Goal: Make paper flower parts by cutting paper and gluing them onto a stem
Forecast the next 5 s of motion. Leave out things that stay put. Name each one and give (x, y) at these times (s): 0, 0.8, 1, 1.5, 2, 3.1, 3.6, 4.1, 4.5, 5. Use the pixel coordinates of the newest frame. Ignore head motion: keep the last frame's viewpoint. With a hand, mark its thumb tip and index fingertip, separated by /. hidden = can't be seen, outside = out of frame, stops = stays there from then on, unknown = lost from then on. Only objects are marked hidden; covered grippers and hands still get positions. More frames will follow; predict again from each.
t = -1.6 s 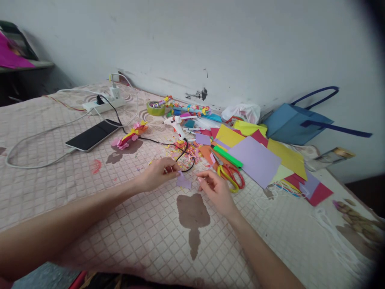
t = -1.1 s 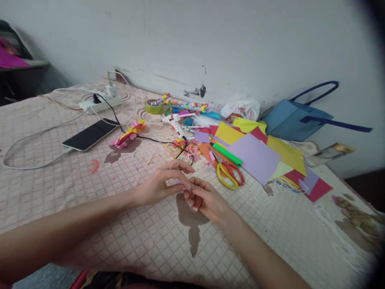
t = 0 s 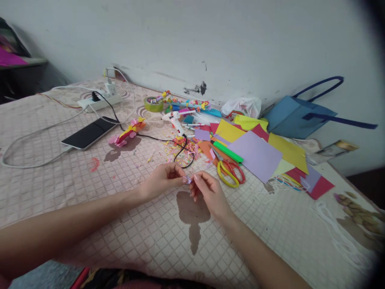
left hand: (190, 182)/(184, 179) (189, 183)/(184, 184) (190, 184)/(185, 184) (190, 182)/(185, 186) (189, 177)/(186, 186) (177, 170)/(178, 169) (180, 174)/(178, 173) (190, 186)/(187, 188) (190, 187)/(190, 181) (192, 188)/(189, 188)
right hand: (194, 177)/(191, 183) (195, 176)/(191, 185) (190, 181)/(190, 186) (191, 179)/(191, 187) (190, 181)/(191, 188) (196, 186)/(198, 191) (197, 182)/(199, 187) (193, 185)/(189, 184) (195, 182)/(193, 184) (192, 182)/(194, 186)

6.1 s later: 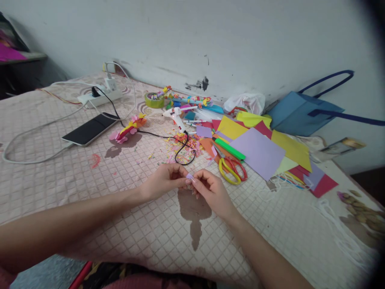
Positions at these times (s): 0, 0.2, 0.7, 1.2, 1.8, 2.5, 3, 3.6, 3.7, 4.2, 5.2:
left hand: (193, 182)/(188, 182) (193, 180)/(187, 183) (193, 183)/(189, 185) (194, 182)/(188, 185) (193, 180)/(189, 183) (193, 181)/(188, 185) (193, 184)/(185, 186) (192, 185)/(185, 189) (192, 184)/(185, 189) (193, 181)/(190, 186) (192, 178)/(185, 183)

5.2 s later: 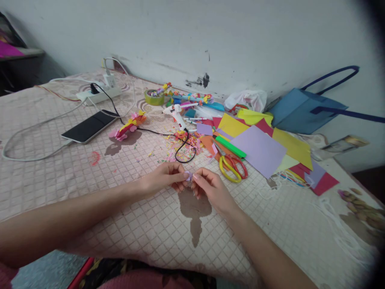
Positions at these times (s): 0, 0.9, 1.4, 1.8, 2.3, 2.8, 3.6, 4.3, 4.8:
left hand: (192, 176)/(185, 181) (192, 175)/(186, 181) (193, 177)/(185, 183) (192, 180)/(185, 183) (193, 179)/(186, 183) (187, 164)/(181, 170) (189, 172)/(183, 175) (188, 171)/(184, 174) (193, 178)/(188, 183)
right hand: (193, 176)/(193, 184) (190, 178)/(192, 185) (190, 179)/(191, 185) (191, 177)/(192, 185) (191, 178)/(191, 185) (226, 157)/(227, 160) (199, 178)/(201, 178) (196, 175)/(196, 170) (192, 179)/(189, 177)

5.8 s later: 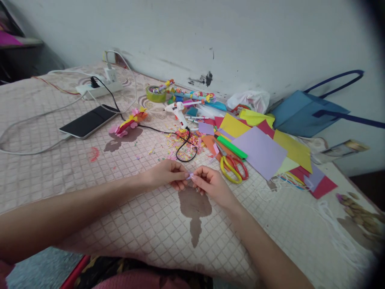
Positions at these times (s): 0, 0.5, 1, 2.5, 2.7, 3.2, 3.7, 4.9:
small folded lilac paper piece: (191, 176) (190, 177) (191, 177) (191, 175) (191, 173) (187, 164) (190, 155) (193, 169)
scissors with yellow and red handles: (228, 163) (228, 163) (228, 163) (228, 163) (228, 163) (225, 160) (231, 151) (211, 161)
left hand: (193, 176)/(189, 181) (194, 180)/(189, 182) (188, 176)/(185, 180) (193, 176)/(188, 179) (191, 172)/(186, 176) (188, 164)/(182, 169) (192, 156)/(187, 161) (195, 170)/(189, 173)
right hand: (191, 176)/(194, 181) (192, 175)/(193, 182) (192, 178)/(193, 178) (194, 173)/(196, 181) (196, 173)/(197, 180) (226, 163)/(232, 163) (234, 156)/(239, 154) (196, 169)/(205, 166)

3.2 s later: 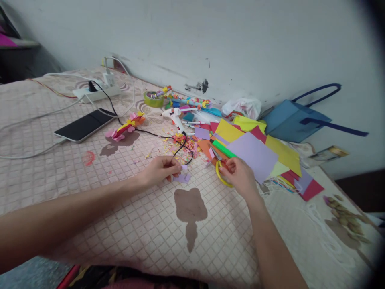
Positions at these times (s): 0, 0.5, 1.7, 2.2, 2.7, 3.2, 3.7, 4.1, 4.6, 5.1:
small folded lilac paper piece: (184, 169) (187, 160) (190, 173) (188, 177) (185, 161) (179, 148) stops
scissors with yellow and red handles: (221, 165) (226, 156) (207, 165) (205, 166) (206, 172) (195, 180) stops
left hand: (185, 168)/(179, 173) (189, 160)/(184, 166) (192, 174)/(186, 177) (191, 178)/(186, 179) (188, 160)/(183, 165) (180, 147)/(178, 152) stops
right hand: (222, 167)/(227, 167) (229, 160)/(234, 159) (193, 173)/(202, 170) (191, 175)/(200, 172) (200, 174)/(196, 177) (188, 185)/(194, 195) (185, 187)/(192, 193) stops

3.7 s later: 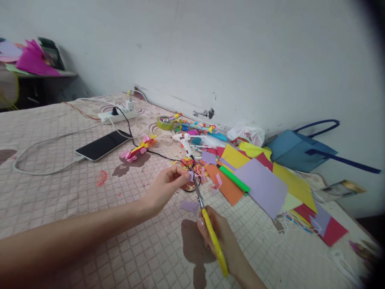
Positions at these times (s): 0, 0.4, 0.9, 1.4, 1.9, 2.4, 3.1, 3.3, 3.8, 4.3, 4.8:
right hand: (194, 218)/(202, 226) (196, 217)/(203, 228) (195, 219)/(202, 227) (196, 218)/(200, 226) (195, 218)/(203, 226) (196, 217)/(204, 227) (196, 219)/(204, 227) (197, 218)/(204, 227) (208, 212)/(204, 224) (199, 217)/(206, 226) (199, 219)/(206, 227)

